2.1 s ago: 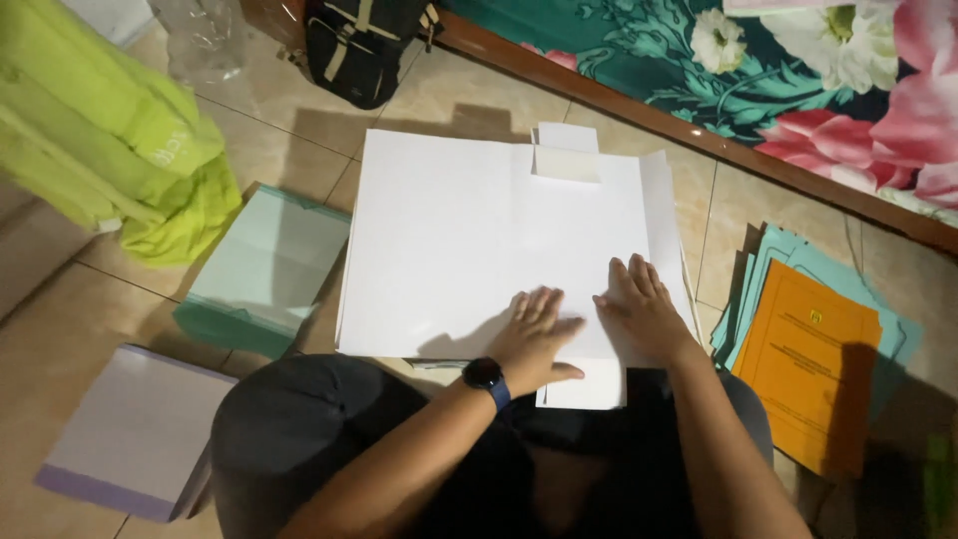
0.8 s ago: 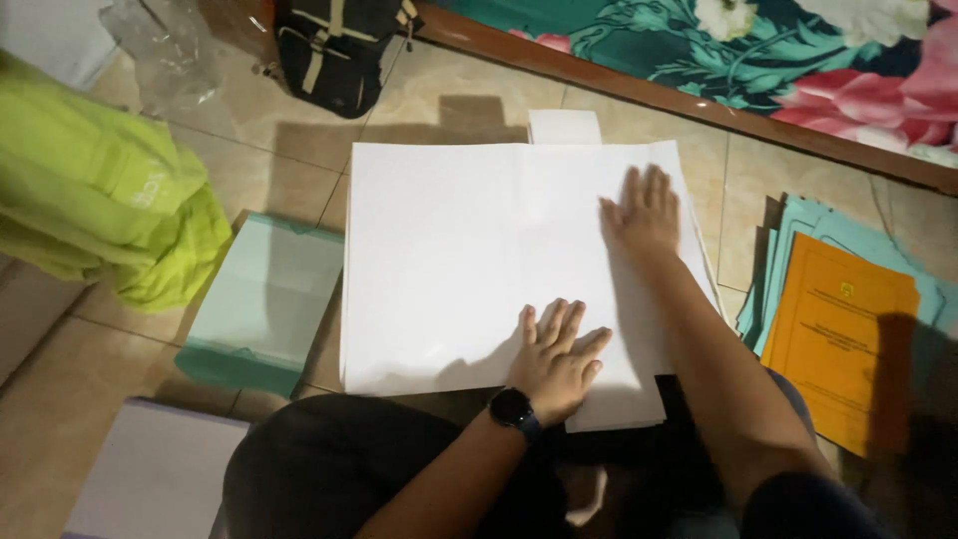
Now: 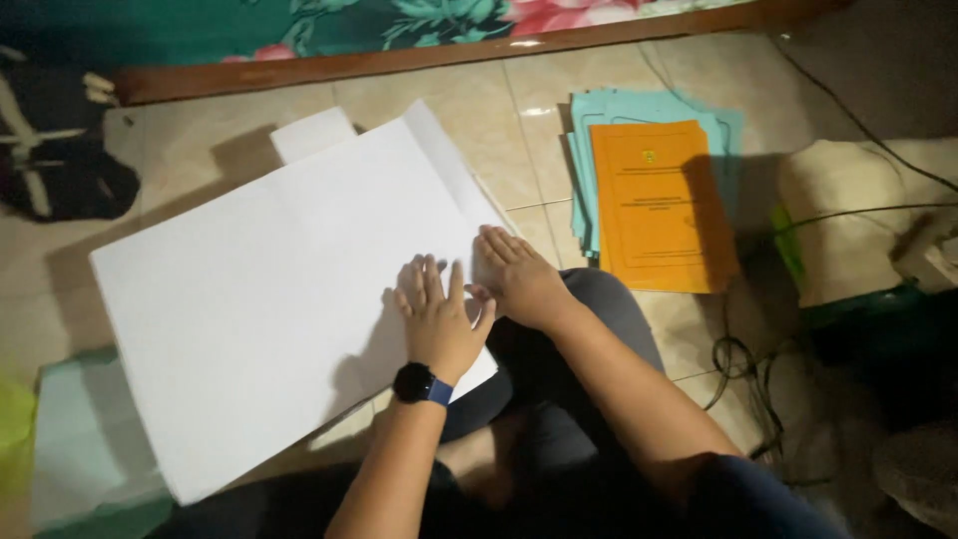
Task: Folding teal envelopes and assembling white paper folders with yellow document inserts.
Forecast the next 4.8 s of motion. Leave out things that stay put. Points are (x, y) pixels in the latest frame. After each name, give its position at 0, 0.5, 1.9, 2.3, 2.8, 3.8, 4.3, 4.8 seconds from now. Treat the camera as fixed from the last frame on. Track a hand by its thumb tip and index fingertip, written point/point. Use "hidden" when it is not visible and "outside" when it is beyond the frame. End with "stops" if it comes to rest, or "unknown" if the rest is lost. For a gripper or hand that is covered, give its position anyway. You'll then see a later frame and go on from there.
white unfolded paper folder: (292, 292) (313, 275) (254, 324) (254, 324) (254, 324) hidden hidden hidden
orange folder with white inside: (659, 205) (654, 210) (361, 244) (376, 262) (367, 267) (319, 293) (325, 288) (328, 291)
left hand: (492, 302)/(458, 266) (502, 303)/(468, 263) (332, 315)/(321, 297) (318, 332)/(292, 305) (347, 307)/(366, 322) (134, 371)/(100, 372) (334, 332)/(305, 300) (335, 330)/(306, 297)
right hand: (477, 295)/(480, 238) (597, 264)/(634, 236) (452, 244)/(475, 240) (482, 280)/(474, 245) (415, 333)/(396, 259) (470, 277)/(482, 248) (459, 285)/(485, 233) (464, 276)/(462, 228)

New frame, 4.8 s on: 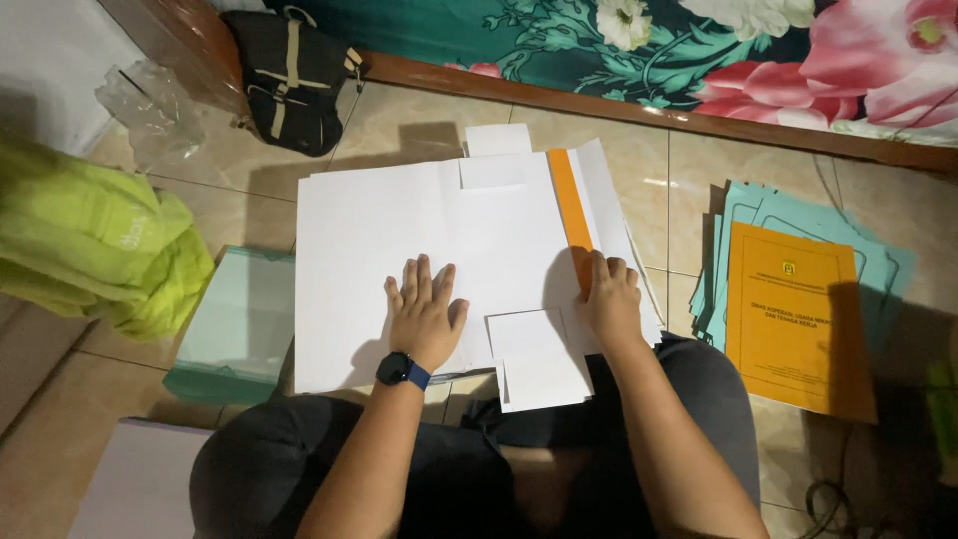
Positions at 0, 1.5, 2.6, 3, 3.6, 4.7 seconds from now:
orange folder with white inside: (464, 269) (459, 268) (452, 260) (449, 255) (458, 261) (471, 268)
left hand: (465, 302)/(448, 268) (455, 302)/(461, 280) (512, 360)/(495, 287) (496, 353)/(497, 283) (526, 360)/(503, 283) (349, 294)/(315, 306)
right hand: (582, 297)/(595, 254) (568, 311)/(547, 293) (473, 227)/(485, 194) (460, 202)/(482, 167) (463, 183)/(483, 151) (612, 244)/(632, 220)

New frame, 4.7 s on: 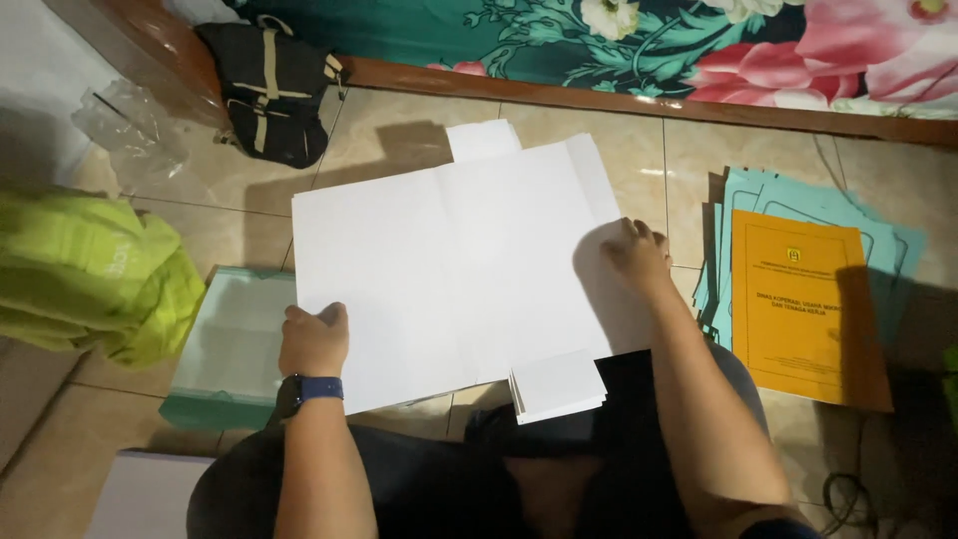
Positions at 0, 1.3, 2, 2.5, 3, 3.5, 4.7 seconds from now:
orange folder with white inside: (461, 274) (456, 269) (387, 286) (387, 286) (387, 286) (387, 286) hidden
orange folder with white inside: (804, 307) (831, 272) (518, 261) (499, 250) (488, 254) (491, 248) (449, 278)
left hand: (337, 308)/(304, 320) (532, 340)/(505, 289) (471, 319)/(447, 278) (495, 328)/(486, 304) (449, 304)/(456, 296) (490, 320)/(486, 338) (472, 320)/(458, 281)
right hand: (605, 245)/(625, 219) (849, 322)/(840, 319) (573, 293)/(606, 287) (579, 307)/(578, 263) (505, 331)/(495, 311) (518, 316)/(502, 316) (568, 304)/(592, 266)

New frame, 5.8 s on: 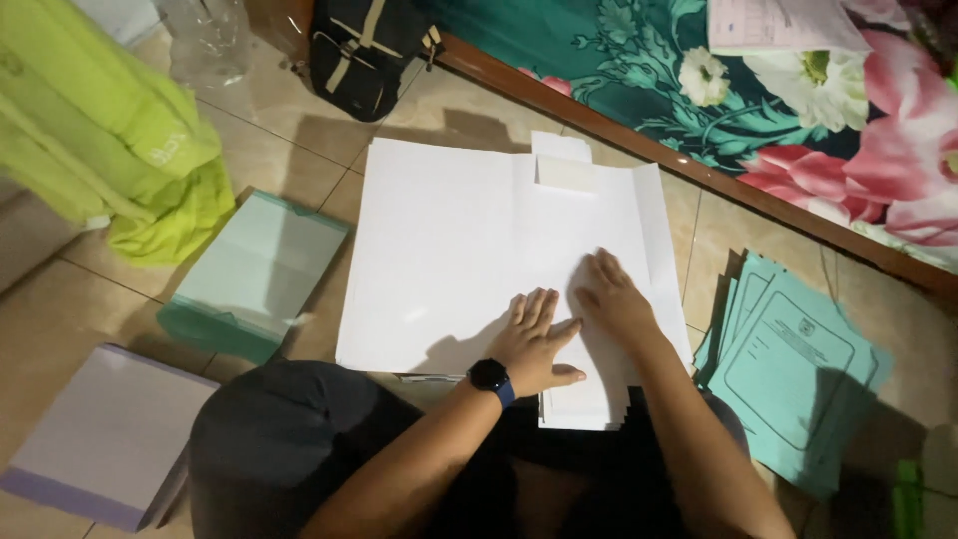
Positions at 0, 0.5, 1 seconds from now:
right hand: (579, 296)/(591, 258) (515, 217)/(517, 180) (538, 176)/(556, 158)

